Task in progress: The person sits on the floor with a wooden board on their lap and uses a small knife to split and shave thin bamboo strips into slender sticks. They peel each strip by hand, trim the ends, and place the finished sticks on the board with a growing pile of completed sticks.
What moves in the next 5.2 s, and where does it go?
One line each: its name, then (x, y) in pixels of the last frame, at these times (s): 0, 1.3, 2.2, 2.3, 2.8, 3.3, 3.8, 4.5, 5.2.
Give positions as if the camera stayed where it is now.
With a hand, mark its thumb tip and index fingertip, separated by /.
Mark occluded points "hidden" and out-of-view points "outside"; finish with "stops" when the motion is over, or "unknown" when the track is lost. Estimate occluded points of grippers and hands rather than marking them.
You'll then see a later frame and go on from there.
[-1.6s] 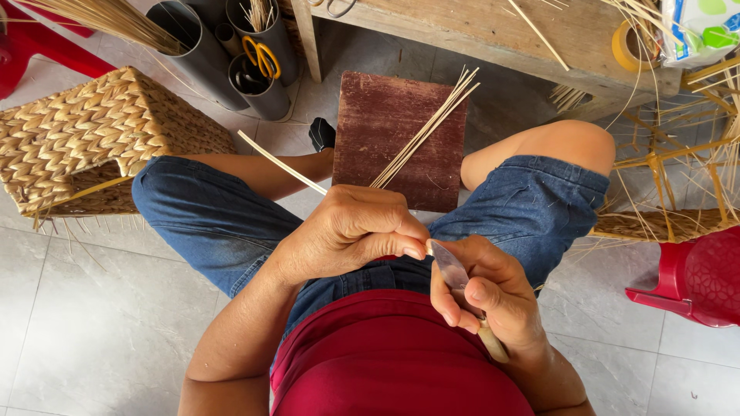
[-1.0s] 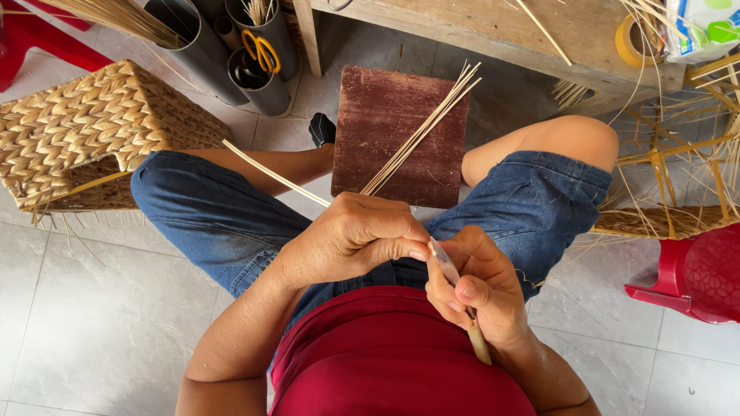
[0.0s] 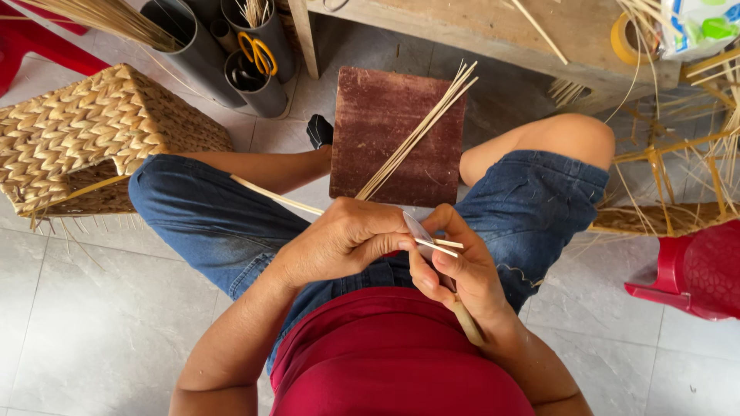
small knife with wooden handle: (445, 281) (417, 217) (571, 190) (520, 194) (462, 188) (463, 188) (445, 197) (386, 188) (409, 214)
thin bamboo strip: (345, 220) (456, 135) (438, 103) (454, 112) (482, 121) (462, 138) (430, 149) (328, 80) (354, 90)
flat bamboo strip: hidden hidden (427, 104) (437, 107) (462, 118) (393, 55) (403, 52) (396, 60) (396, 60)
left hand: (414, 250)/(416, 243) (387, 238)/(379, 239) (336, 247)/(347, 257) (352, 240)/(363, 251) (375, 226)/(385, 231) (366, 136)/(368, 132) (378, 138)/(385, 125) outside (400, 257)/(422, 247)
right hand: (442, 249)/(423, 234) (407, 213)/(441, 156) (573, 154)/(551, 137) (512, 162)/(492, 145) (446, 155)/(439, 168) (452, 153)/(439, 156) (427, 163)/(417, 175) (359, 184)/(360, 181) (391, 182)/(380, 193)

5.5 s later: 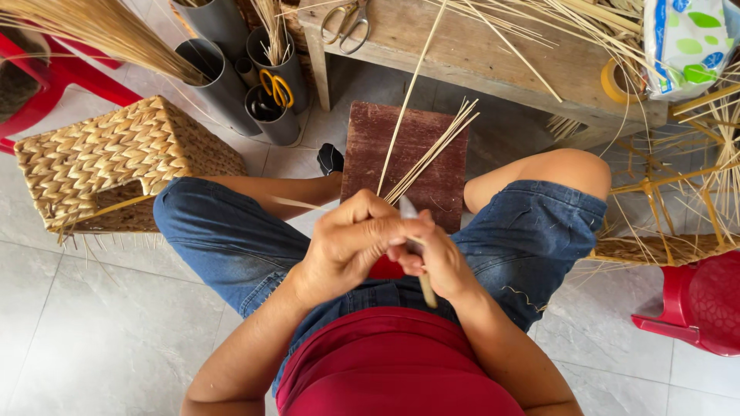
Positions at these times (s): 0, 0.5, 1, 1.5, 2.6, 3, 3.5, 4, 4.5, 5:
small knife with wooden handle: (419, 253) (452, 289) (458, 299) (458, 305) (455, 308) (453, 307) (453, 307) (462, 305) (464, 312) (464, 312)
left hand: (405, 247)/(422, 231) (415, 238)/(419, 226) (414, 249)/(416, 236) (412, 255)/(412, 244) (412, 261)/(414, 250) (412, 264)/(411, 255) (414, 261)/(412, 255) (415, 265)/(421, 252) (414, 266)/(417, 255) (413, 268)/(416, 257)
right hand: (422, 214)/(392, 237) (447, 274)/(426, 222) (466, 272)/(426, 236) (463, 278)/(424, 242) (460, 284)/(421, 252) (459, 283)/(421, 254) (458, 280)/(424, 256) (470, 278)/(431, 256) (475, 287)/(428, 259) (474, 289)/(427, 261)

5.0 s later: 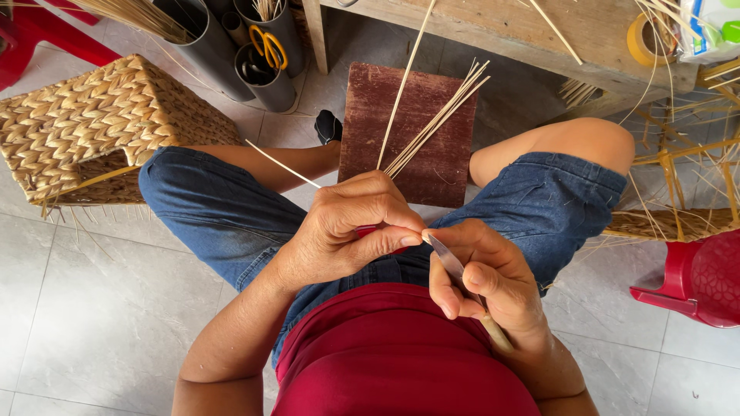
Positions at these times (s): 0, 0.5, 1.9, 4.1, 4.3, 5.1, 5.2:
small knife with wooden handle: (469, 291) (466, 292) (459, 283) hidden hidden (524, 341) (505, 333)
thin bamboo strip: (333, 193) (332, 195) (331, 205) (340, 225) (347, 211) (455, 279) (454, 283)
left hand: (417, 245)/(420, 233) (414, 246)/(417, 234) (416, 241)/(413, 231) (391, 383)/(391, 386) (411, 336)/(421, 334) (399, 265)/(393, 248) (404, 271)/(396, 252)
right hand: (481, 268)/(432, 237) (473, 267)/(428, 238) (464, 254)/(434, 234) unknown

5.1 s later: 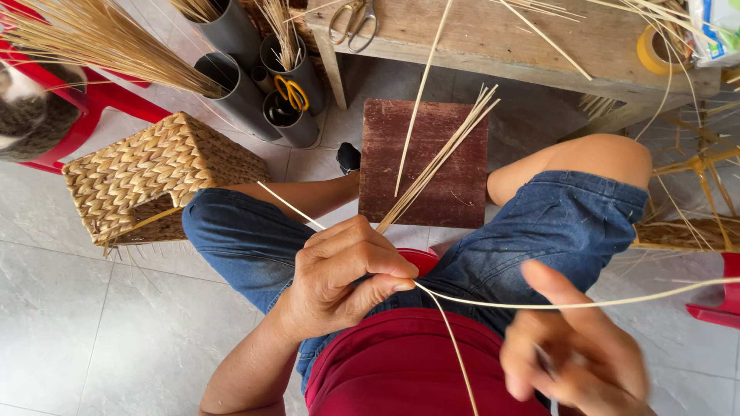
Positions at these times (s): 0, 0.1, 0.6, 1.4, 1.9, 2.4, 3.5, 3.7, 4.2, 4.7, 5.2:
small knife with wooden handle: (547, 364) (527, 355) (535, 275) (488, 276) (497, 251) (471, 249) (465, 228) (468, 218) (460, 229) (467, 234) (460, 231)
thin bamboo strip: (468, 302) (468, 305) (462, 236) (474, 220) (494, 189) (512, 164) (507, 135) (484, 145) (489, 144) (502, 130) (476, 140)
thin bamboo strip: (454, 344) (461, 349) (439, 336) (461, 329) (449, 322) (460, 324) (457, 320) (454, 314) (457, 316) (461, 312) (462, 318)
left hand: (414, 290)/(407, 273) (419, 295)/(411, 277) (393, 243)/(393, 236) (390, 224)/(388, 214) (395, 205)/(395, 197) (391, 198)/(395, 192) (401, 185)/(403, 182) (404, 181)/(405, 177) (398, 181)/(401, 179) (402, 173)/(408, 172) (402, 189)/(403, 159)
right hand: (583, 366)/(536, 281) (545, 358)/(500, 280) (560, 252)/(510, 221) (482, 253)/(450, 220) (496, 231)/(461, 189) (466, 221)/(436, 197) (454, 196)/(433, 177) (461, 184)/(440, 164) (441, 196)/(422, 177) (443, 192)/(428, 167) (435, 196)/(419, 178)

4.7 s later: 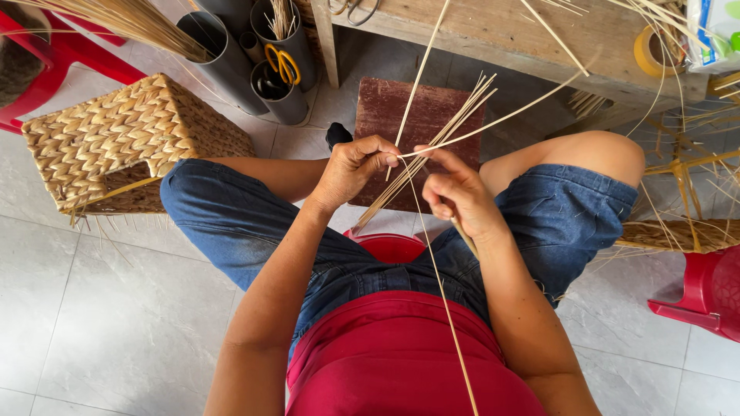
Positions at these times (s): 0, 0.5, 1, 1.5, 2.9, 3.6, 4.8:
small knife with wooden handle: (454, 222) (447, 219) (441, 222) (435, 233) (438, 196) (476, 187) (441, 228)
thin bamboo strip: (497, 120) (470, 128) (463, 114) (499, 125) (435, 139) (395, 222) (411, 187)
thin bamboo strip: (444, 298) (444, 304) (452, 304) (510, 134) (421, 127) (402, 174) (407, 163)
left hand: (394, 157)/(400, 157) (393, 173)/(396, 143) (389, 176)/(390, 167) (406, 178)/(407, 171) (392, 211)/(398, 203) (337, 280)/(340, 284) (344, 255)/(345, 258)
right hand: (434, 178)/(420, 153) (426, 182)/(410, 163) (422, 186)/(404, 168) (406, 191)/(393, 181) (416, 166)/(417, 167) (467, 144)/(473, 151) (417, 194)/(413, 174)

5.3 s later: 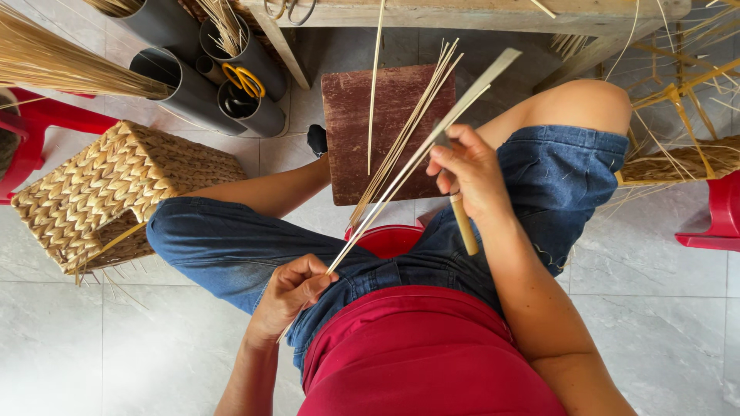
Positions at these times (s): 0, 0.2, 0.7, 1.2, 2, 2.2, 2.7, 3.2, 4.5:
small knife with wooden handle: (454, 192) (472, 179) (440, 222) (430, 222) (417, 223) (423, 217) (449, 192) (461, 190) (421, 225)
thin bamboo strip: (387, 199) (375, 216) (377, 184) (414, 147) (458, 110) (458, 111) (424, 148) (340, 107) (342, 104)
thin bamboo strip: (399, 179) (378, 176) (350, 155) (401, 114) (377, 190) (372, 204) (346, 238) (309, 161) (346, 199)
left hand: (327, 278)/(331, 280) (315, 285)/(319, 288) (325, 261)/(334, 263) (321, 223)/(329, 223) (360, 221)/(364, 226) (356, 231)/(359, 238) (327, 260)/(331, 266) (304, 212)/(311, 212) (336, 202)/(343, 198)
right hand: (435, 150)/(436, 139) (457, 138)/(457, 128) (417, 192)/(401, 164) (401, 193)/(383, 178) (384, 196)/(377, 177) (391, 186)/(386, 172) (427, 156)/(422, 145) (449, 146)/(439, 134) (394, 190)/(381, 171)

